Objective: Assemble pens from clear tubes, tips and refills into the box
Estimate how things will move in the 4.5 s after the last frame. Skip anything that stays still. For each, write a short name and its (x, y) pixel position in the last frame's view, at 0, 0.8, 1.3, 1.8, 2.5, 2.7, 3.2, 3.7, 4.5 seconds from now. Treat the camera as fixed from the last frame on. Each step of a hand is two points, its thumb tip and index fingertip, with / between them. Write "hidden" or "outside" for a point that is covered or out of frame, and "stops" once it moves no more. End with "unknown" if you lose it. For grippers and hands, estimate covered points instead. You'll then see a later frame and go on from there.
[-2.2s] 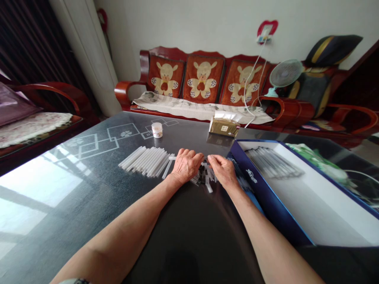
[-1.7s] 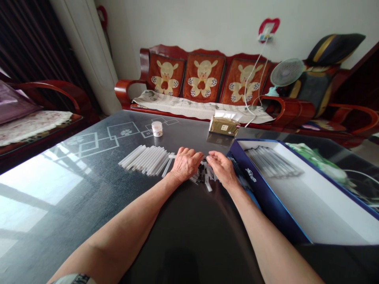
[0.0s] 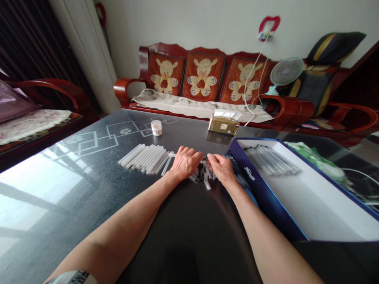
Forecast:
translucent pen tube: (174, 155) (173, 155) (169, 155) (170, 153) (174, 150) (185, 145) (223, 156) (210, 153) (210, 162)
left hand: (203, 158)/(201, 157) (201, 156)/(199, 156) (202, 157)/(201, 154) (201, 158)/(200, 156) (197, 157)/(204, 152) (200, 157)/(208, 155) (212, 169)/(221, 172) (206, 158)/(204, 155) (214, 158)/(212, 168)
right hand: (208, 154)/(207, 161) (207, 159)/(205, 156) (219, 152)/(216, 154) (206, 159)/(201, 157) (219, 158)/(216, 151) (217, 154)/(212, 150) (226, 145)/(226, 149) (215, 148)/(217, 147) (231, 144)/(228, 146)

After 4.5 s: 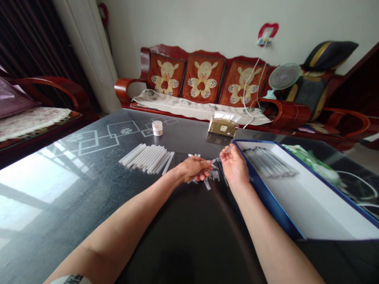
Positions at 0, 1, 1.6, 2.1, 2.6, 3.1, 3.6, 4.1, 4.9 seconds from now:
translucent pen tube: (210, 163) (196, 150) (187, 140) (133, 142) hidden hidden hidden hidden hidden
left hand: (214, 159)/(212, 169) (200, 149)/(201, 148) (187, 142)/(188, 139) (134, 144)/(133, 144) (134, 138)/(135, 143) (193, 164)/(191, 167) (192, 163)/(190, 166) (192, 162)/(190, 165) (200, 156)/(203, 158)
right hand: (231, 146)/(228, 147) (213, 161)/(209, 161) (213, 159)/(209, 158) (214, 158)/(210, 157) (215, 158)/(210, 157) (217, 157)/(211, 155) (265, 157)/(261, 158) (260, 164)/(261, 166) (211, 171)/(208, 175)

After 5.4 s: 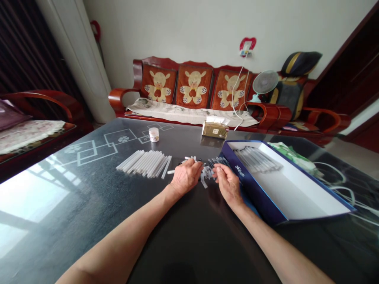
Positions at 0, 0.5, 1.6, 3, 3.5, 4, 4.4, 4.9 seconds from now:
translucent pen tube: (174, 171) (177, 167) (174, 172) (173, 167) (173, 164) (174, 153) (189, 152) (201, 156)
thin pen refill: hidden hidden hidden (210, 169) (204, 170) (217, 164) hidden hidden
left hand: (204, 166)/(203, 166) (205, 173)/(204, 170) (206, 173)/(200, 173) (203, 172)/(204, 167) (204, 175)/(201, 173) (195, 161)/(202, 157) (180, 147)/(174, 145) (192, 157)/(192, 156)
right hand: (218, 168)/(213, 166) (211, 171)/(209, 172) (209, 173)/(208, 171) (216, 170)/(213, 169) (207, 178)/(202, 172) (220, 166)/(218, 166) (215, 163)/(214, 162) (214, 152)/(215, 154)

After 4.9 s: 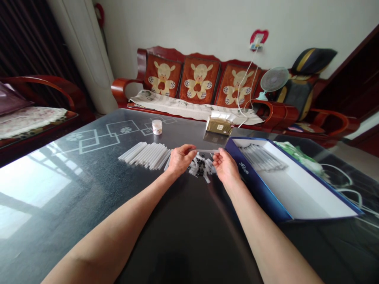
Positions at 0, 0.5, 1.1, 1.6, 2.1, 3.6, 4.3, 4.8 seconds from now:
translucent pen tube: (205, 151) (202, 156) (200, 158) (189, 148) (188, 148) (169, 157) hidden hidden
left hand: (196, 151)/(196, 150) (201, 158)/(197, 159) (201, 157)/(201, 166) (190, 149)/(191, 155) (189, 148)/(190, 155) (171, 152)/(170, 151) (170, 157)/(169, 161) (168, 157)/(168, 161)
right hand: (219, 147)/(219, 150) (207, 149)/(209, 153) (228, 144)/(227, 146) (213, 156)/(211, 156) (213, 161)/(208, 158) unknown

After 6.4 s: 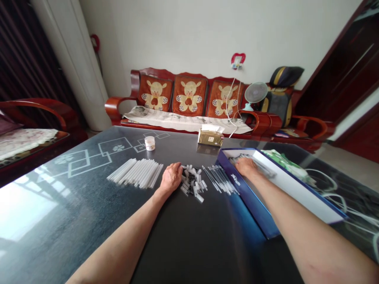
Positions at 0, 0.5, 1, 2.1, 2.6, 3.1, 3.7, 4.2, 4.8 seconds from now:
translucent pen tube: hidden (237, 149) (203, 164) (165, 171) stops
left hand: (180, 167)/(182, 164) (180, 167)/(182, 164) (196, 176)/(199, 166) (193, 171)/(191, 169) (193, 172)/(191, 170) (193, 172)/(191, 170) (193, 172)/(190, 171) (193, 173)/(190, 171) (190, 170)/(188, 169)
right hand: (237, 162)/(236, 165) (237, 154)/(239, 154) (199, 166)/(212, 156) (195, 171)/(195, 168) (195, 170)/(195, 170) (195, 169)/(195, 171) (195, 169)/(195, 172) (196, 168)/(195, 175) (193, 178)/(193, 174)

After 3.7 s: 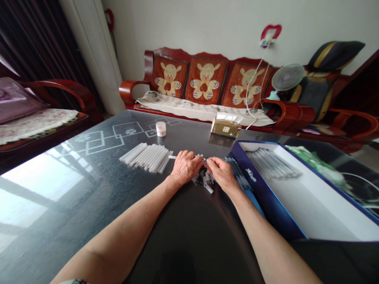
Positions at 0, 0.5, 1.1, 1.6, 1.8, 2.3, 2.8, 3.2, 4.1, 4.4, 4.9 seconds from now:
translucent pen tube: (175, 157) (175, 157) (172, 157) (173, 158) (170, 159) (172, 157) (173, 143) (193, 148) (213, 158) stops
thin pen refill: hidden hidden hidden (207, 158) (212, 158) (205, 159) (225, 161) hidden hidden hidden hidden
left hand: (204, 162)/(201, 161) (204, 163)/(201, 160) (201, 160)/(198, 159) (204, 162)/(204, 158) (201, 160)/(199, 159) (199, 160)/(201, 156) (200, 146)/(204, 142) (187, 138)/(185, 137) (207, 163)/(208, 163) (209, 163)/(208, 160) (212, 165)/(209, 166)
right hand: (207, 160)/(206, 162) (208, 158)/(206, 165) (204, 168)/(203, 165) (212, 160)/(210, 161) (222, 156)/(221, 155) (211, 162)/(207, 160) (229, 163)/(227, 162) (225, 161)/(223, 162) (223, 153)/(221, 151) (220, 151)/(218, 156) (222, 153)/(221, 156)

